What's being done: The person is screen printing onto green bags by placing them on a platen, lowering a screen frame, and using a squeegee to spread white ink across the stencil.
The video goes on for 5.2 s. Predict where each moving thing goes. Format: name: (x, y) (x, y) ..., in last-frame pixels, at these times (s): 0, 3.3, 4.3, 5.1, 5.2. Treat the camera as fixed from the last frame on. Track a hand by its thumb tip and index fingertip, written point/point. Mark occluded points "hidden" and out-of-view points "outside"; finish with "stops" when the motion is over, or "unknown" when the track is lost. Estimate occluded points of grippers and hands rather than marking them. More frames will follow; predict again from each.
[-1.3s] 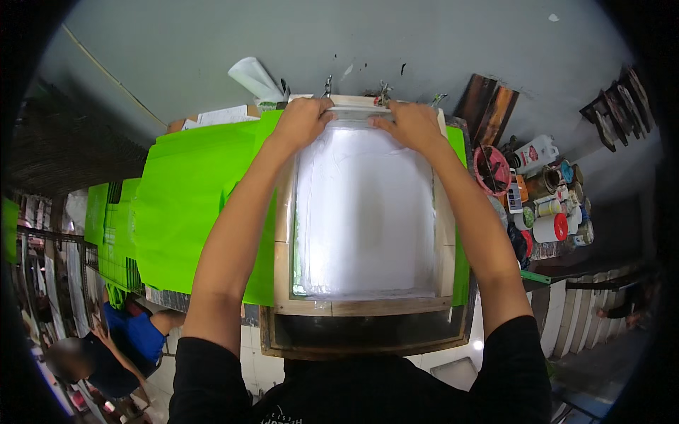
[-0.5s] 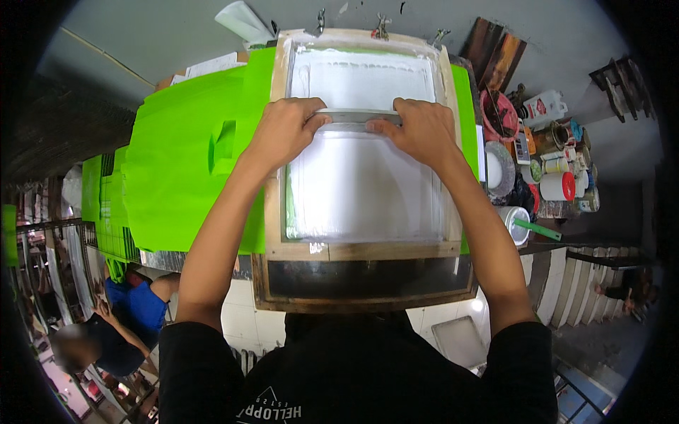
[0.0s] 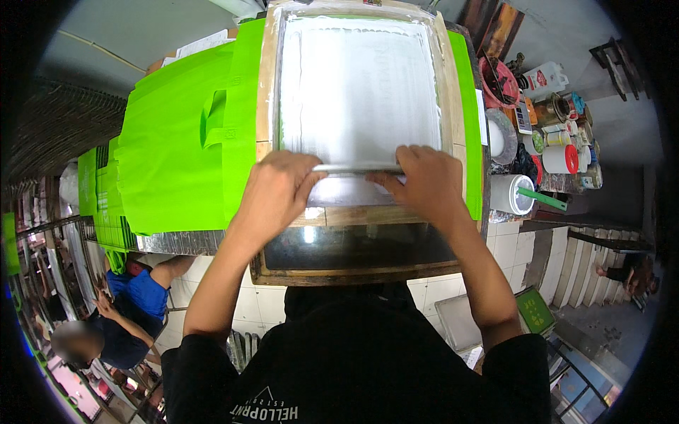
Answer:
wooden screen printing frame: (361, 104) hidden hidden outside outside
green tote bag: (175, 143) (316, 147) (343, 125) (341, 117) (350, 114)
left hand: (320, 175)/(313, 166) (444, 236)/(445, 223) (455, 85)/(422, 32) (460, 71)/(421, 21) (473, 58)/(436, 19)

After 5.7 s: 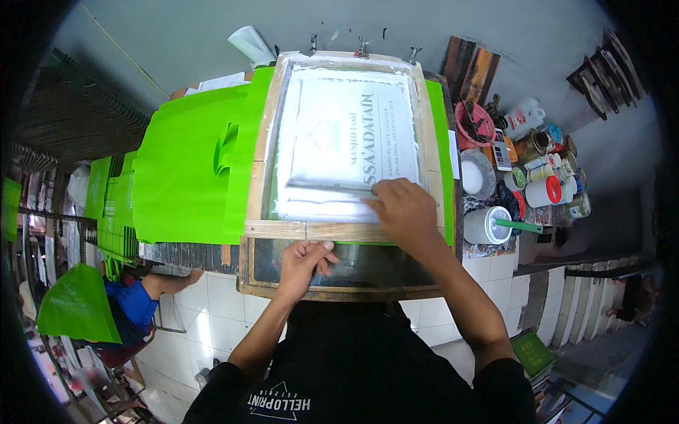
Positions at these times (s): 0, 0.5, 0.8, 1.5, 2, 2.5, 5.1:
metal squeegee: (339, 192) (330, 214) (329, 129) (332, 69) (331, 116) (330, 211) hidden
wooden screen printing frame: (348, 140) (344, 139) (340, 142) (337, 146) (337, 146) (337, 146) outside
green tote bag: (186, 170) (186, 170) (186, 170) (186, 170) (186, 170) (186, 170) (211, 171)
left hand: (327, 243)/(331, 253) (332, 248)/(332, 255) (327, 255)/(329, 262) (313, 79)/(310, 65) (312, 120)/(304, 112) (302, 213)/(298, 204) (212, 220)/(215, 219)
right hand: (366, 196)/(380, 195) (355, 221)/(368, 215) (353, 132)/(364, 129) (339, 84)/(365, 72) (342, 127)/(372, 120) (346, 217)/(371, 208) outside

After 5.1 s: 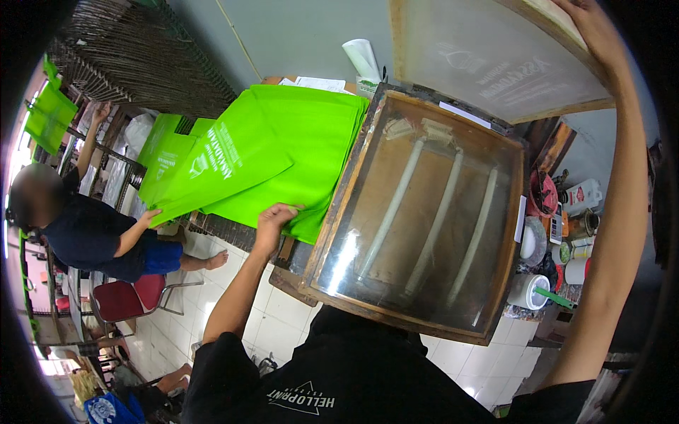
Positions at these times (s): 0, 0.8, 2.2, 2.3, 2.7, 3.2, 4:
metal squeegee: hidden hidden hidden hidden (464, 159) (419, 228) (441, 104)
wooden screen printing frame: (499, 58) (471, 55) (476, 56) (477, 56) (458, 168) (434, 182) (429, 187)
green tote bag: (297, 164) (397, 213) (406, 195) (409, 194) (422, 191) stops
left hand: (287, 212)/(290, 211) (483, 243)/(487, 222) (510, 189)/(493, 136) (513, 180)/(493, 129) (416, 236)/(420, 234) (404, 272)/(395, 288) (388, 276)/(401, 285)

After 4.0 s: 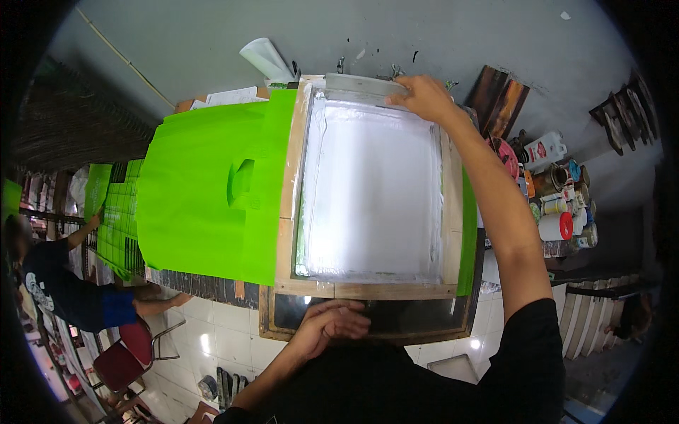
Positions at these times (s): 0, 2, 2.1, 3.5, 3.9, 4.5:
metal squeegee: (367, 90) (363, 278) (365, 275) hidden hidden hidden
wooden screen printing frame: (370, 189) (382, 185) (384, 185) hidden hidden (435, 47)
green tote bag: (360, 191) (360, 191) (360, 191) (157, 209) (69, 318) (69, 318)
green tote bag: (196, 191) (196, 191) (196, 191) (196, 191) (230, 214) (248, 208)
left hand: (344, 303)/(360, 306) (304, 292)/(231, 264) (303, 291)/(217, 261) (164, 262)/(153, 268) (256, 267)/(256, 257) (306, 263)/(310, 261)
right hand: (387, 103)/(394, 86) (412, 283)/(413, 271) (420, 279)/(422, 267) unknown

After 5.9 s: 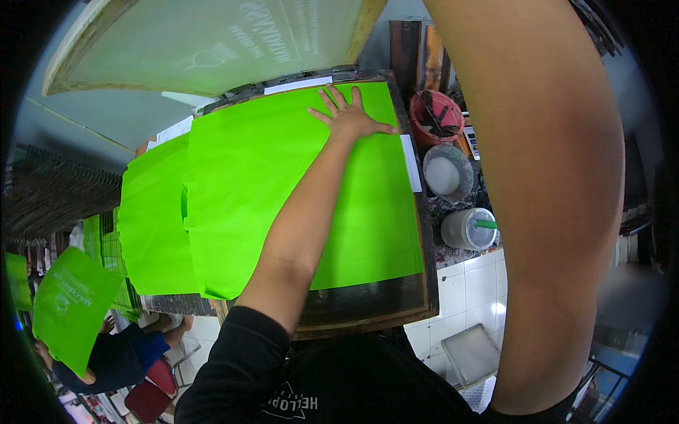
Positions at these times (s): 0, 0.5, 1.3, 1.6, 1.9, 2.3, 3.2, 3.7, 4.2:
metal squeegee: hidden hidden (277, 247) (281, 263) (269, 167) (271, 93) (272, 168) (287, 268) (258, 273)
wooden screen printing frame: hidden (204, 53) (277, 187) (281, 182) (285, 182) (283, 184) (283, 184) (283, 184) (259, 187)
green tote bag: (302, 189) (300, 187) (286, 191) stops
left hand: (394, 135)/(350, 87) (391, 114)/(346, 77) (298, 288)/(300, 304) (300, 290)/(302, 301) (300, 297)/(303, 304) (277, 293)/(292, 291) (254, 179)/(248, 171) (262, 277)/(258, 269) (241, 295)/(155, 271)

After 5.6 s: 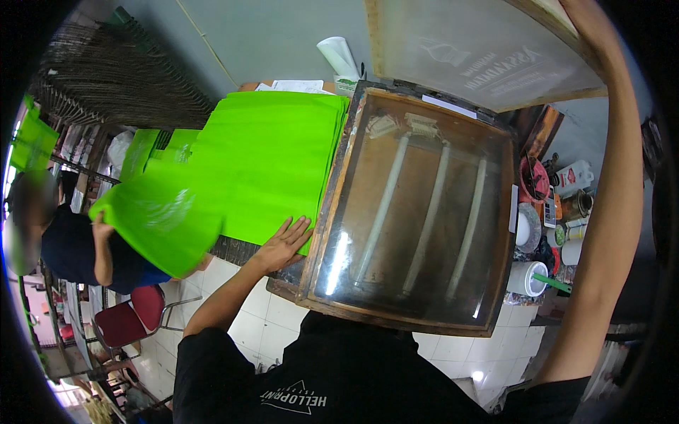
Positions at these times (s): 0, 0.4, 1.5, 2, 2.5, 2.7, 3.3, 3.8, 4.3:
metal squeegee: hidden hidden hidden hidden hidden hidden (414, 217) (410, 208) (428, 96)
wooden screen printing frame: (483, 53) (483, 56) hidden hidden (466, 53) (487, 75) (429, 182) stops
green tote bag: (271, 164) (261, 163) (412, 198) (415, 193) (415, 192) (411, 188) stops
left hand: (302, 256)/(313, 229) (267, 195)/(283, 192) (497, 186)/(482, 133) (499, 179)/(481, 129) (504, 171)/(482, 121) (522, 147)/(507, 132) (401, 276)/(396, 288) (396, 281)/(391, 292) (395, 287)/(405, 291)

